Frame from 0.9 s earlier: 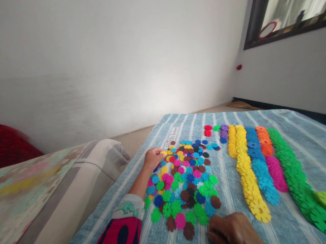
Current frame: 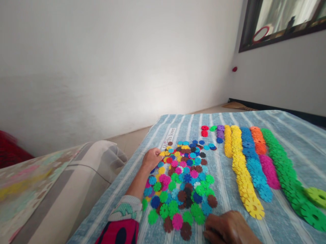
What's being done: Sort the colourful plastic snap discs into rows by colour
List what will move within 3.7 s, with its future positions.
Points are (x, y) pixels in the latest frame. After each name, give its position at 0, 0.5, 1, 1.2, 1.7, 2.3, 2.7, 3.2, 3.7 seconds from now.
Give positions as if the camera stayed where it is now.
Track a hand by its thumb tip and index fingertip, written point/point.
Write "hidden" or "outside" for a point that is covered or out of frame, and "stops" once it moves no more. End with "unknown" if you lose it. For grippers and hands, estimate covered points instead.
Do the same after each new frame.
small yellow snap disc: (162, 154) (161, 152) (191, 149) (206, 148) (226, 150) (227, 155) stops
right hand: (208, 234)/(210, 241) (203, 229)/(205, 232) (197, 224)/(203, 225) (196, 223)/(203, 224) (198, 222)/(202, 223) (201, 229)/(202, 226) (205, 231)/(205, 230) (206, 231)/(208, 234) (206, 231)/(205, 232)

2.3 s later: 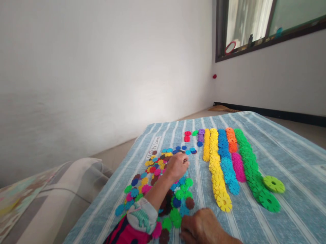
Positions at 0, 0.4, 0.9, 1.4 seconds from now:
left hand: (186, 162)/(188, 164) (155, 173)/(157, 177) (156, 174)/(159, 178) (162, 177)/(164, 181)
right hand: (183, 237)/(185, 234) (187, 238)/(187, 237) (188, 238)/(190, 241) (187, 238)/(187, 239)

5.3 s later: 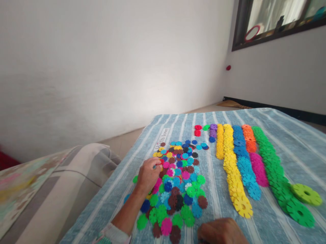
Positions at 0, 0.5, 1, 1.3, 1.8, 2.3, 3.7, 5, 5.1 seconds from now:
small pink snap disc: (166, 165) (166, 165) (164, 165) (164, 165) (163, 164) (163, 165) (171, 167) stops
left hand: (159, 165)/(162, 164) (166, 167)/(168, 162) (164, 166)/(167, 165) (163, 164)/(166, 163) (160, 164)/(163, 162) (167, 163)/(169, 163) (172, 166)/(174, 169) (171, 170)/(175, 171) (171, 170)/(174, 171)

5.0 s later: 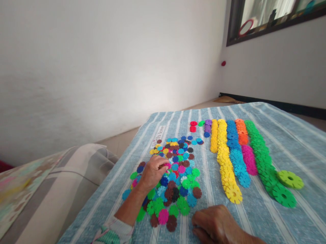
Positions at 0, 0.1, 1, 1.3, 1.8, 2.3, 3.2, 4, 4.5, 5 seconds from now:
small pink snap disc: (167, 165) (167, 165) (167, 165) (165, 158) (248, 159) (257, 166) (256, 179) stops
left hand: (167, 166)/(170, 166) (167, 166)/(170, 166) (167, 164)/(165, 167) (166, 159)/(163, 160) (242, 160)/(242, 161) (251, 166)/(252, 167) (168, 157)/(170, 161) (152, 176)/(155, 176) (158, 180)/(167, 171) (158, 180)/(164, 174)
right hand: (197, 231)/(201, 235) (197, 231)/(202, 235) (197, 230)/(199, 233) (191, 228)/(194, 225) (187, 226)/(195, 222) (184, 220)/(189, 218) (197, 230)/(198, 234) (198, 229)/(206, 240) (196, 228)/(205, 241) (197, 229)/(203, 240)

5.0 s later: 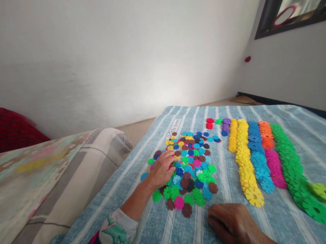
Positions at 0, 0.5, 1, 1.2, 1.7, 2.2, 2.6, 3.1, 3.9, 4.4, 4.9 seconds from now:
left hand: (173, 168)/(178, 162) (171, 163)/(171, 165) (183, 158)/(184, 161) (183, 156)/(185, 159) (186, 160)/(183, 162) (185, 159)/(183, 160) (185, 160)/(184, 160) (182, 159)/(182, 161) (181, 159)/(181, 159) (193, 167)/(191, 167) (200, 177)/(200, 177)

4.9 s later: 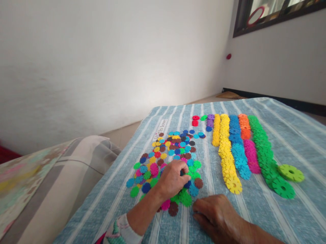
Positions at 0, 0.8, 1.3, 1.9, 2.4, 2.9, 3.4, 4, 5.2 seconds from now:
small green snap disc: hidden hidden (188, 173) (187, 173) (187, 168) (187, 166) (186, 169) (205, 168) (200, 161)
left hand: (186, 176)/(186, 177) (188, 175)/(189, 172) (189, 177)/(189, 176) (189, 175)/(189, 176) (189, 172)/(189, 169) (189, 169)/(190, 164) (187, 170)/(185, 172) (204, 170)/(202, 174) (198, 163)/(197, 166)
right hand: (197, 216)/(201, 223) (197, 215)/(201, 222) (197, 216)/(200, 222) (198, 216)/(200, 222) (198, 215)/(199, 221) (198, 216)/(199, 222) (198, 216)/(199, 222) (197, 215)/(197, 220) (194, 216)/(193, 212)

